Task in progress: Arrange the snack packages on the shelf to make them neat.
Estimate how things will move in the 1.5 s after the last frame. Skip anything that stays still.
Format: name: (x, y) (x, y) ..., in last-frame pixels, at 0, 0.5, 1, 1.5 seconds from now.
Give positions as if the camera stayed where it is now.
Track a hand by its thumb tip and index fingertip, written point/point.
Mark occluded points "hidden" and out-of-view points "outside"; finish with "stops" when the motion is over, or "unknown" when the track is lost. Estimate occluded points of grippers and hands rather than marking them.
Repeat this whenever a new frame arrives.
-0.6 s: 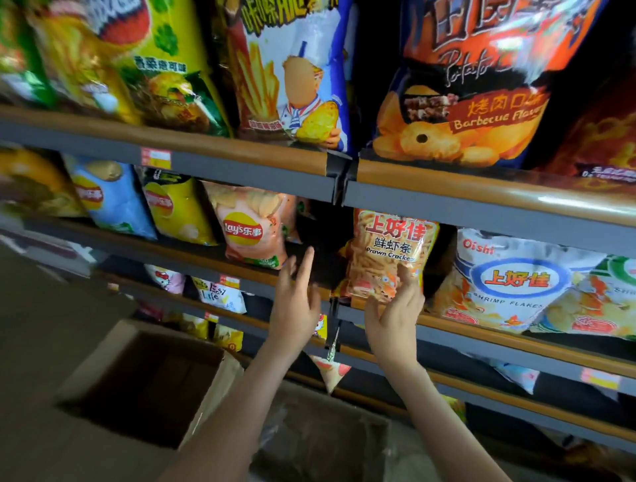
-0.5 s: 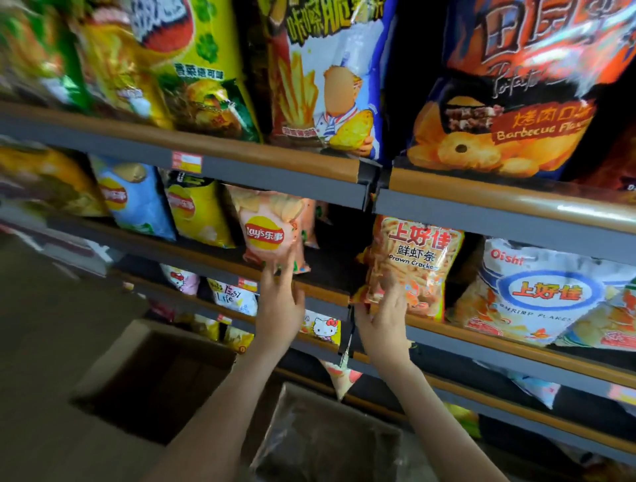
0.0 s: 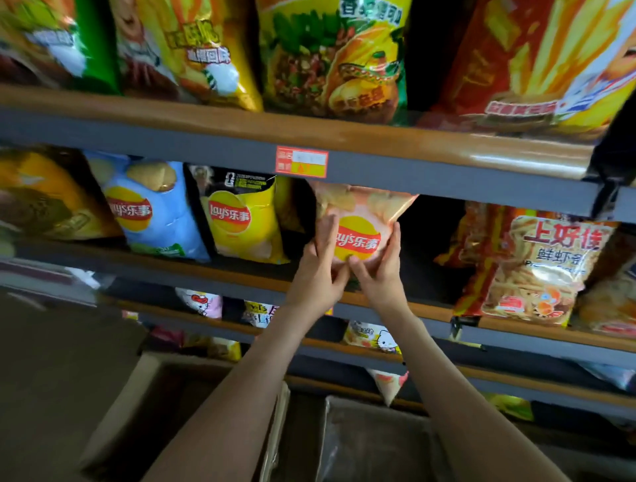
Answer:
pink Lay's chip bag: (358, 229) (361, 237) (383, 241) (383, 241)
yellow and black Lay's chip bag: (240, 216) (240, 216) (239, 211) (195, 211)
left hand: (351, 263)/(332, 214) (234, 284)/(220, 236) (226, 247)/(208, 199) (81, 226)/(9, 198)
right hand: (349, 255)/(391, 222) (317, 281)/(340, 253) (238, 232)/(277, 211) (107, 232)/(156, 194)

